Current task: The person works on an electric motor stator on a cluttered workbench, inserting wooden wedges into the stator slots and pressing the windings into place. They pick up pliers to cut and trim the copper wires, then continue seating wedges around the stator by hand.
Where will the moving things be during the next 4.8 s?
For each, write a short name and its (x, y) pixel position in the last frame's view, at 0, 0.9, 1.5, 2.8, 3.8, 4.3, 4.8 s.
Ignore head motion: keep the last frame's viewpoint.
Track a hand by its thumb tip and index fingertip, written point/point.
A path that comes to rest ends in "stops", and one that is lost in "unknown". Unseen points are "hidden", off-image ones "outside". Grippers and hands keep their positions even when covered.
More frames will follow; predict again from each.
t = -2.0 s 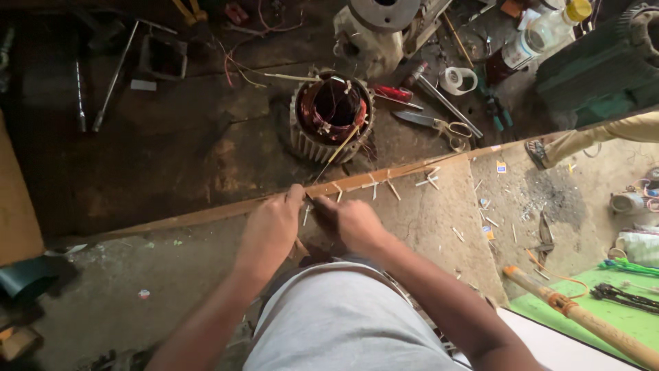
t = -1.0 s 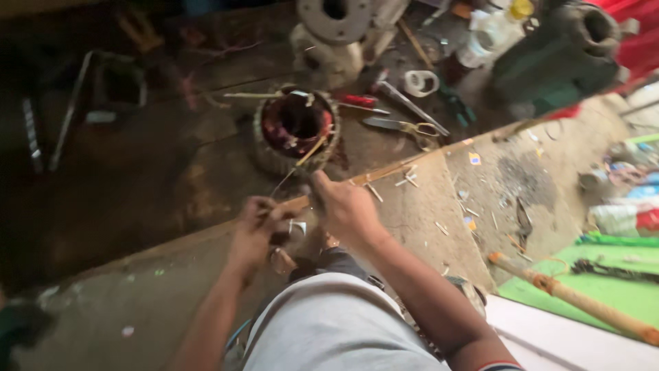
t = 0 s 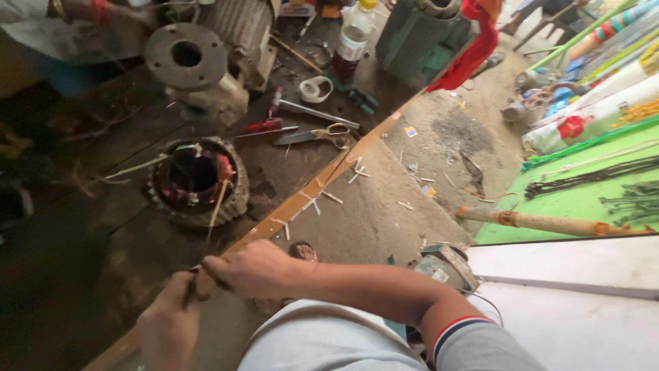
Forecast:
flat dark metal blade: (214, 274) (248, 249) hidden hidden (259, 221) (254, 247) hidden
left hand: (198, 285)/(195, 273) (223, 273)/(222, 254) (233, 280)/(225, 262) (215, 258)/(217, 255) (238, 268)/(234, 277) (247, 263)/(242, 278) (242, 274)/(226, 266)
right hand: (227, 271)/(217, 258) (256, 241)/(256, 235) (272, 251)/(269, 246) (278, 225)/(263, 203) (262, 224)/(262, 213) (262, 236)/(260, 230) (273, 241)/(266, 235)

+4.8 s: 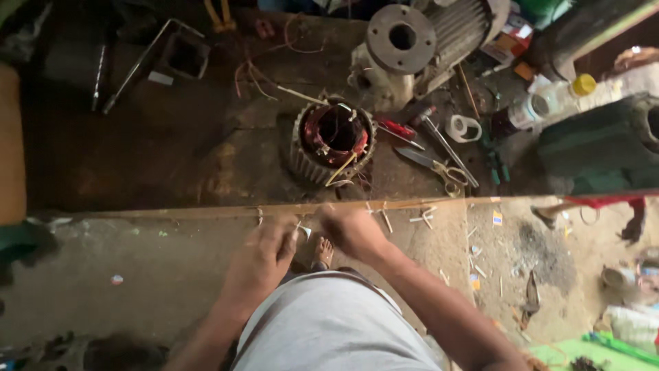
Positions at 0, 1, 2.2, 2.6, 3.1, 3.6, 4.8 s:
flat dark metal blade: hidden hidden hidden (335, 205) (311, 224) (349, 196) (345, 193)
left hand: (296, 232)/(290, 217) (332, 206)/(344, 213) (290, 237)/(295, 231) (307, 225)/(312, 216) (273, 235)/(290, 223) (303, 229)/(305, 223) (300, 209)/(300, 202)
right hand: (328, 225)/(326, 216) (347, 244)/(350, 242) (331, 234)/(332, 212) (331, 217)/(335, 210) (332, 228)/(327, 209) (343, 200)/(353, 203) (337, 206)/(347, 203)

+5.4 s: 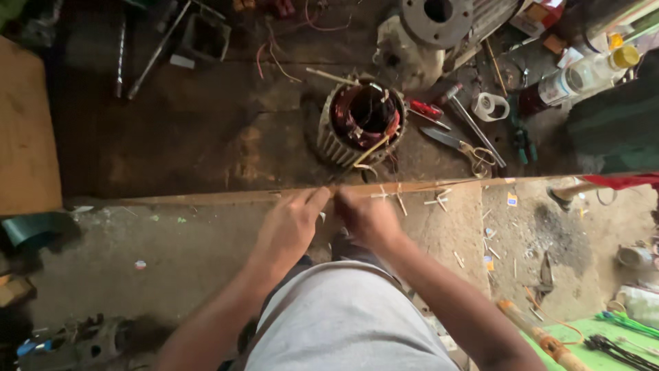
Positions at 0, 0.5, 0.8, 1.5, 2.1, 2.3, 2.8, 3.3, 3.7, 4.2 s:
flat dark metal blade: (341, 203) (359, 186) (357, 187) (334, 212) (337, 204) (341, 200) (353, 191) (338, 205) (396, 179) (342, 204)
left hand: (313, 208)/(324, 193) (340, 207)/(344, 208) (302, 203)/(313, 191) (307, 209)/(312, 202) (308, 204)/(321, 189) (318, 211)/(319, 202) (307, 201)/(317, 187) (315, 204)/(318, 196) (357, 158)/(344, 158) (322, 206)/(325, 195)
right hand: (346, 198)/(346, 181) (352, 196)/(360, 191) (347, 206)/(353, 192) (349, 213)/(342, 189) (349, 209)/(345, 188) (349, 206)/(345, 185) (352, 199)/(355, 183) (342, 214)/(339, 194) (389, 183)/(395, 181) (349, 208)/(350, 186)

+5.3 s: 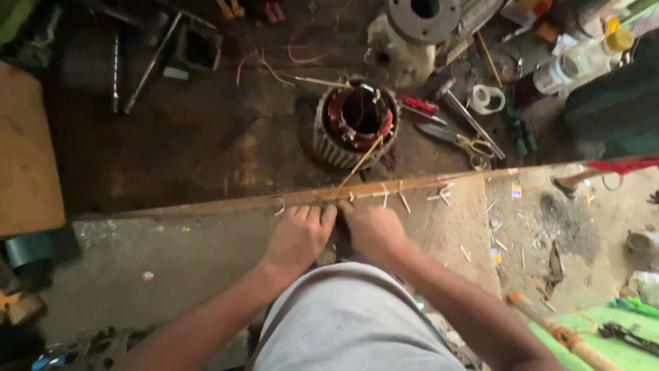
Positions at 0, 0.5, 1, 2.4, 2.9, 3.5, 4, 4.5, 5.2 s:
ribbed motor stator with copper windings: (356, 124) (356, 124) (356, 124) (344, 131) (346, 125) stops
flat dark metal blade: (341, 218) (341, 207) (331, 219) (409, 149) stops
left hand: (322, 219)/(327, 209) (306, 213)/(321, 199) (300, 218)/(305, 205) (271, 127)/(265, 111) (279, 142)/(255, 123) (360, 162)/(367, 143) (366, 160)/(378, 147) (380, 159)/(384, 152) (381, 158)/(383, 151)
right hand: (353, 224)/(345, 202) (346, 212)/(354, 195) (334, 224)/(341, 215) (363, 79)/(338, 96) (416, 138)/(416, 133) (374, 181)/(367, 178) (360, 185)/(360, 178) (381, 187)/(383, 170) (393, 179)/(394, 172)

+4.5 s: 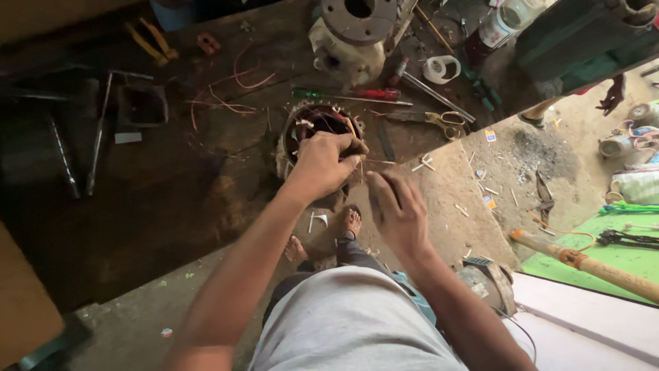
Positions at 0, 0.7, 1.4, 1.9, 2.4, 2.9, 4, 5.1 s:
left hand: (361, 158)/(362, 150) (362, 157)/(362, 149) (359, 158)/(360, 148) (360, 160)/(360, 150) (359, 161)/(360, 152) (359, 161)/(360, 152) (363, 159)/(362, 149) (190, 43)/(154, 31)
right hand: (371, 187)/(368, 170) (379, 173)/(378, 166) (380, 171)/(379, 171) (370, 186)/(374, 170) (366, 180)/(369, 166) (387, 173)/(383, 170) (376, 172)/(374, 171) (437, 256)/(440, 253)

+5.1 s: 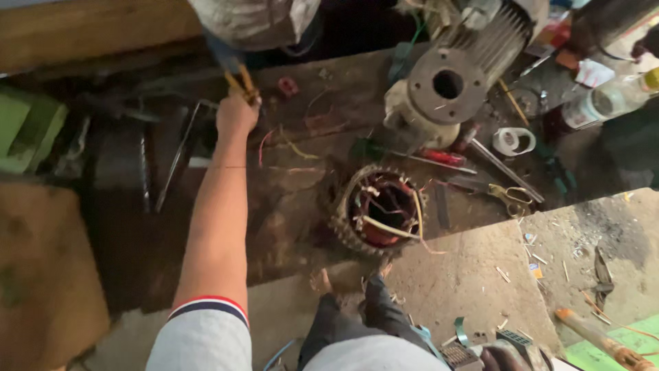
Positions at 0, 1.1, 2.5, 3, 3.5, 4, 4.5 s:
yellow-handled pliers: (245, 90) (499, 274) (412, 228) (402, 223) (409, 227) (449, 245) (474, 269)
left hand: (269, 83)/(241, 69) (459, 269)/(477, 243) (394, 241)/(388, 240) (390, 243)/(383, 233) (369, 260)/(371, 248) (231, 228)/(224, 225) (404, 235)/(398, 224)
right hand: (473, 333)/(476, 329) (482, 247)/(498, 217) (427, 248)/(404, 224) (412, 239)/(396, 222) (407, 240)/(402, 221) (455, 259)/(457, 237) (467, 294)/(465, 280)

